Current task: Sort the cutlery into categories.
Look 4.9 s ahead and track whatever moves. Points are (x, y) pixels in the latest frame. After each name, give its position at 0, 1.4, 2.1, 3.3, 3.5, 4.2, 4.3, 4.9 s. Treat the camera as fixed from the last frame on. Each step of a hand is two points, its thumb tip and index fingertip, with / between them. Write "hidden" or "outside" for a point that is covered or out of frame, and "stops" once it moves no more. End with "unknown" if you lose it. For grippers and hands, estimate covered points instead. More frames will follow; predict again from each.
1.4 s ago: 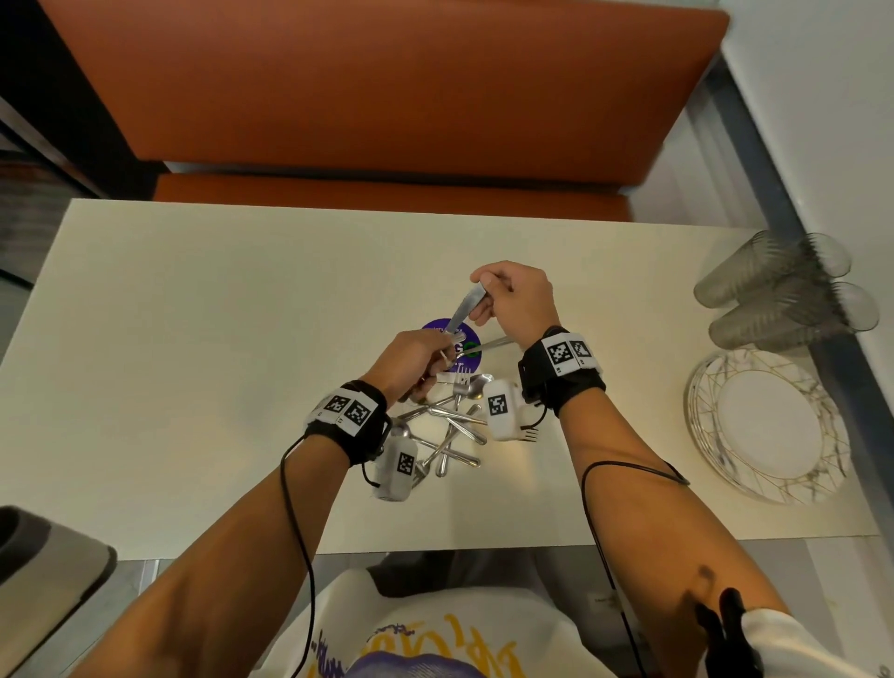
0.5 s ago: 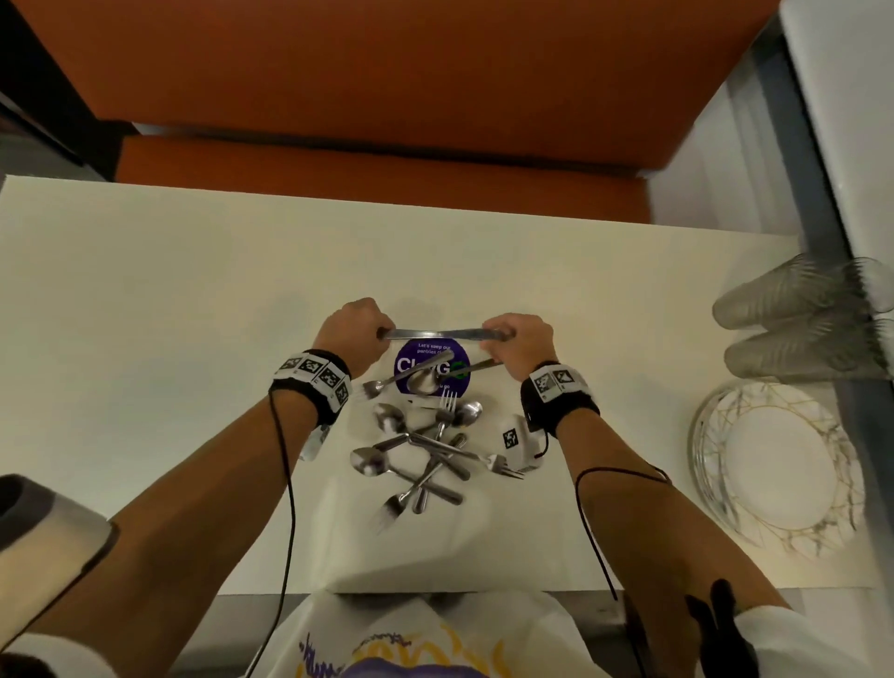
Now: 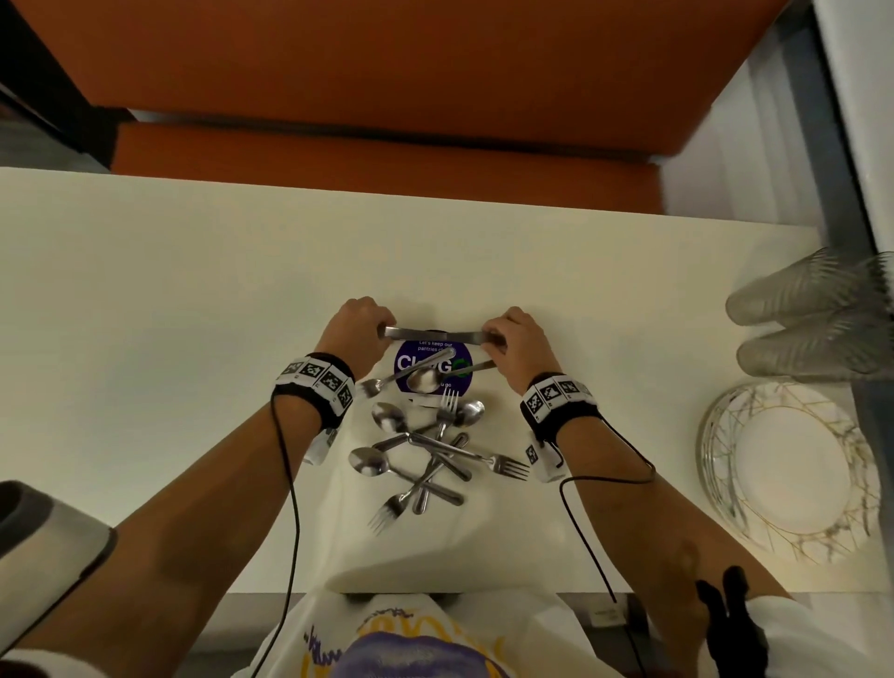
bunch of table knives: (440, 335) (406, 396) stops
metal spoon: (454, 372) (444, 382) (318, 394) (331, 426) (336, 431) (314, 429) (311, 428) (310, 418)
metal spoon: (407, 475) (407, 475) hidden (359, 400) (356, 407) (325, 413) (323, 413) (322, 403)
metal spoon: (420, 442) (420, 442) (420, 442) hidden hidden (403, 424) (401, 425) (372, 412)
left hand: (385, 337)/(390, 332) (354, 381)/(359, 376) (325, 379)/(347, 385) (340, 408)/(364, 408) (345, 408)/(372, 408) (316, 416)/(345, 417) (313, 416)/(342, 419) (316, 406)/(342, 412)
right hand: (485, 347)/(485, 337) (475, 381)/(470, 382) (373, 413)/(366, 402) (378, 361)/(377, 363) (375, 372)/(373, 372) (397, 418)/(395, 403) (394, 418)/(394, 409) (374, 383)/(375, 381)

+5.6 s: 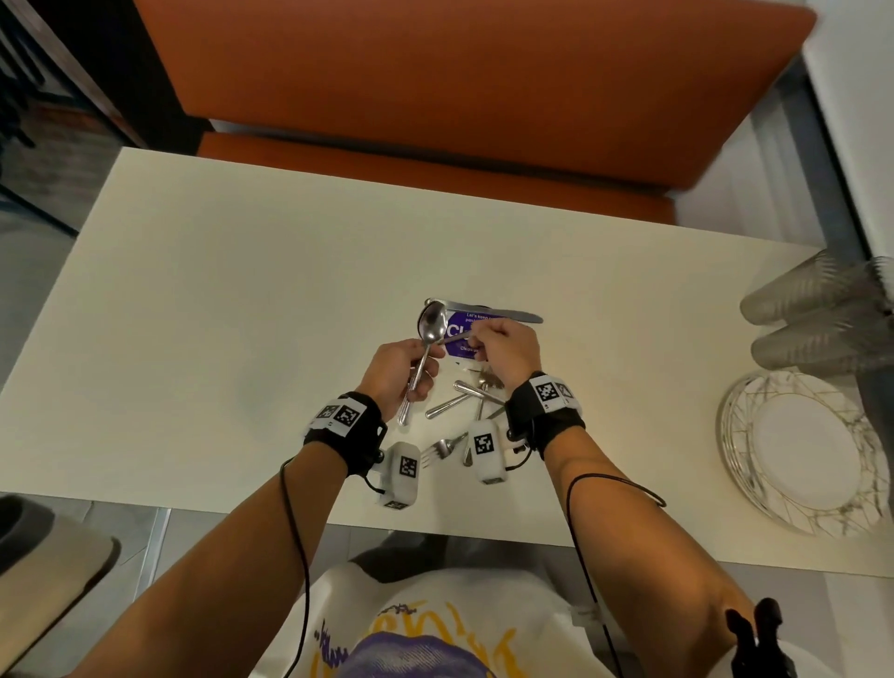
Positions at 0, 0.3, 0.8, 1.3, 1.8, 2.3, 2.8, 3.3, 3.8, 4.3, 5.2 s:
metal spoon: (420, 361) (426, 357) (439, 353) (443, 350) hidden hidden hidden hidden hidden hidden hidden
metal spoon: (461, 398) (461, 398) (493, 377) (517, 342) (464, 367) (467, 351) (495, 314) (511, 315) (504, 308) (506, 304) (502, 310)
left hand: (420, 351)/(440, 359) (428, 349)/(442, 357) (437, 347)/(452, 357) (441, 342)/(462, 354) (465, 347)/(478, 366) (458, 344)/(474, 365) (460, 330)/(466, 329) (470, 337)/(476, 338) (465, 330)/(465, 327) (463, 329)/(468, 323) (443, 340)/(447, 332)
right hand: (479, 326)/(472, 331) (526, 353)/(523, 347) (527, 359)/(530, 358) (551, 297)/(549, 299) (487, 312)/(495, 311) (491, 311)/(483, 314) (528, 301)/(519, 307) (538, 322)/(531, 329) (528, 329)/(519, 332) (530, 327)/(521, 331) (542, 350)/(537, 351)

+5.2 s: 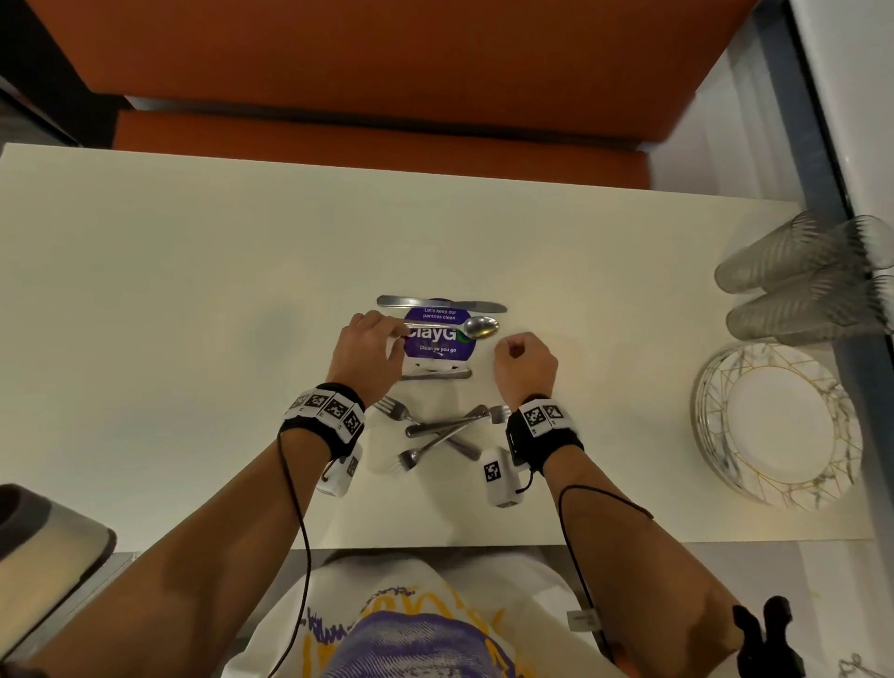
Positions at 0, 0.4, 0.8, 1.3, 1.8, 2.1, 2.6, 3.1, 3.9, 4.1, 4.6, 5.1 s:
metal spoon: (444, 327) (436, 354) stops
metal fork: (426, 375) (388, 398) (375, 376) (352, 407) (304, 432) (276, 433) (293, 417) (346, 433) (360, 421) (373, 431) (406, 437) (431, 433)
metal fork: (427, 426) (427, 426) (427, 426) (427, 426) (414, 419) (399, 407) (384, 380) (382, 381) (376, 376) (385, 389) (407, 397) (428, 383)
metal fork: (460, 421) (460, 421) (460, 421) (460, 421) (460, 421) (460, 421) (460, 421) (460, 421) (460, 421) (460, 421) (461, 439) (451, 401)
left hand: (398, 343)/(402, 334) (370, 384)/(366, 373) (363, 359)/(333, 334) (374, 358)/(383, 365) (337, 372)/(346, 378) (316, 377)/(325, 383) (330, 359)/(343, 365) (370, 368)/(386, 368) (372, 373)/(394, 380) (381, 381)/(401, 388) (412, 390)/(425, 397) (439, 404)/(438, 394)
right hand: (506, 345)/(500, 346) (423, 385)/(418, 374) (420, 375)/(419, 370) (401, 388)/(398, 379) (393, 422)/(405, 411) (386, 404)/(398, 405) (380, 357)/(377, 367) (390, 351)/(392, 346) (441, 358)/(440, 365) (477, 399)/(464, 397) (472, 439)/(470, 436) (462, 390)/(455, 382)

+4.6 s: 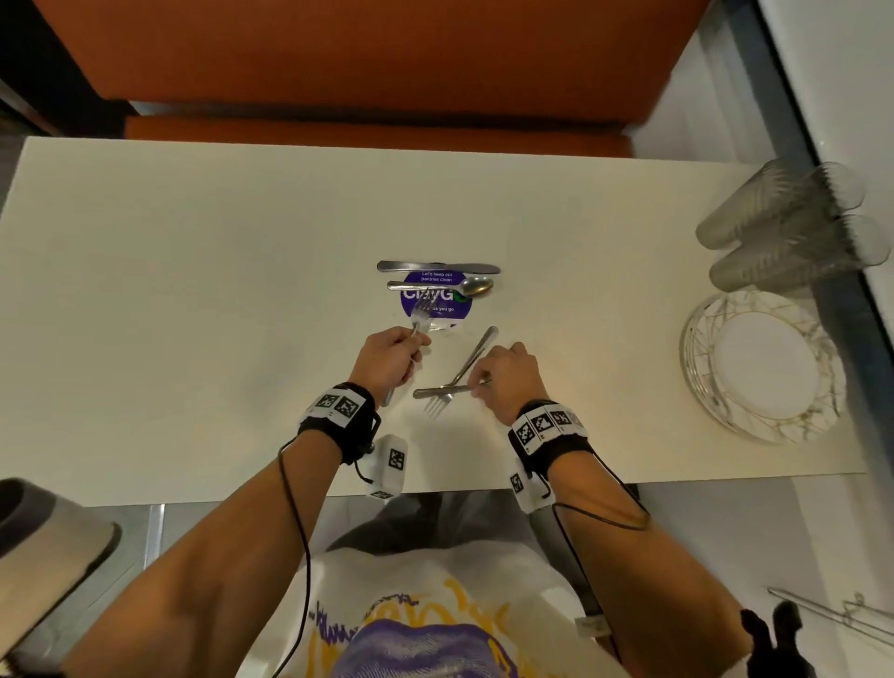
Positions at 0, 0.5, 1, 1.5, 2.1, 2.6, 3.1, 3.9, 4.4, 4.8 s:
metal fork: (409, 347) (429, 330) (417, 319) (402, 321) hidden hidden hidden hidden hidden hidden
metal fork: (409, 347) (429, 330) (417, 320) (402, 320) hidden hidden hidden hidden hidden hidden
metal fork: (462, 387) (458, 349) (454, 326) (426, 314) (409, 307) (378, 315) (354, 333) (372, 321) hidden hidden
metal fork: (462, 370) (462, 370) (462, 370) (462, 370) (462, 370) (462, 370) (461, 376) (415, 329) (404, 334) (403, 331)
left hand: (414, 340)/(426, 347) (439, 348)/(438, 340) (429, 335)/(428, 328) (400, 313)/(421, 320) (413, 311)/(433, 321) (388, 319)/(403, 328) (373, 331)/(392, 339) (398, 313)/(417, 324) (402, 316)/(423, 323) (402, 317)/(424, 328)
right hand: (472, 387)/(471, 385) (460, 335)/(454, 329) (478, 282)/(481, 277) (448, 276)/(450, 273) (436, 282)/(443, 281) (449, 343)/(430, 345) (456, 378)/(450, 375) (412, 301)/(415, 300) (414, 304)/(422, 306) (429, 292)/(426, 289)

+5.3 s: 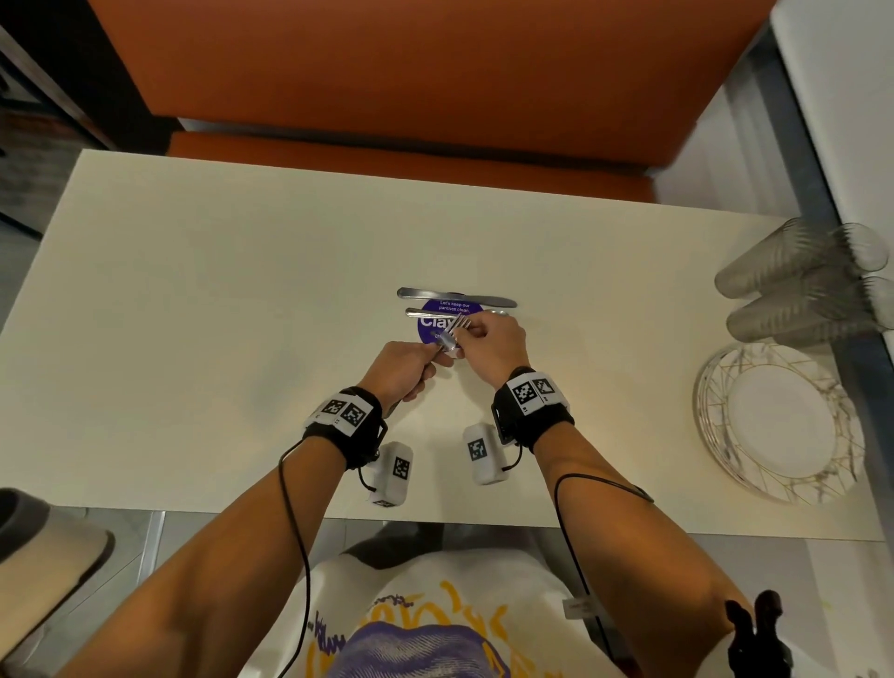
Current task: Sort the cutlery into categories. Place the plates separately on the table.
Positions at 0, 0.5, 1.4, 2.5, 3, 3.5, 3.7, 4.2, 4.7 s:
metal fork: (434, 352) (458, 341) (467, 337) (500, 343) stops
white marble-rimmed plate: (781, 419) (781, 419) (781, 419) (781, 419) (770, 418) (718, 399) (664, 375) (526, 302) (601, 245)
white marble-rimmed plate: hidden hidden hidden hidden hidden hidden hidden (482, 340) (408, 279)
left hand: (432, 345)/(445, 364) (426, 356)/(428, 346) (420, 342)/(423, 330) (686, 355)/(698, 359) (750, 389)/(704, 355) (692, 326)/(657, 348) (624, 307)/(613, 334) (440, 268)/(439, 283) (341, 255)/(341, 265)
right hand: (459, 330)/(456, 331) (502, 343)/(494, 343) (495, 344)/(500, 338) (782, 404)/(772, 394) (824, 434)/(853, 428) (773, 395)/(790, 405) (724, 364)/(740, 370) (603, 262)/(609, 265) (654, 281)/(649, 279)

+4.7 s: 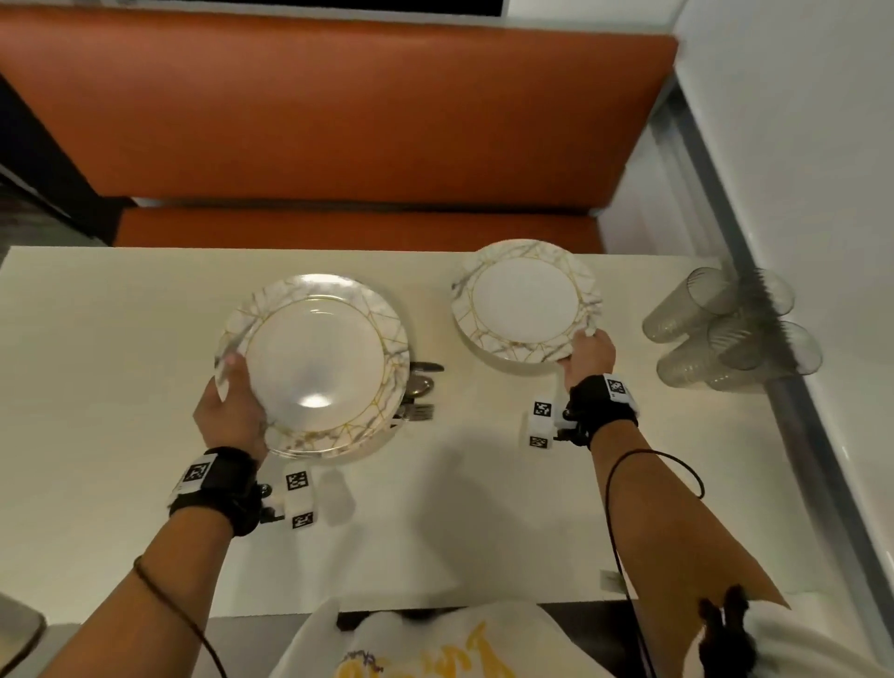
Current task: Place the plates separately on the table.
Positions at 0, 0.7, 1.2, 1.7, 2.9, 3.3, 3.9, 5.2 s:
white marble-rimmed plate: (525, 301) (512, 314) (507, 308) stops
white marble-rimmed plate: (314, 363) (315, 357) (343, 363) (380, 377) (530, 508) (535, 506) (540, 504) (503, 535)
white marble-rimmed plate: hidden hidden hidden hidden (314, 469) (321, 467) (320, 475) (312, 311)
left hand: (234, 352)/(245, 356) (240, 358)/(254, 362) (271, 355)/(275, 362) (265, 365)/(297, 374) (209, 457)/(240, 459) (218, 457)/(248, 460) (222, 454)/(248, 485) (18, 446)/(84, 452)
right hand: (574, 336)/(573, 332) (561, 353)/(563, 354) (553, 336)/(568, 323) (439, 335)/(456, 307) (607, 547)/(615, 536) (608, 542)/(620, 532) (612, 547)/(628, 533) (381, 299)/(394, 288)

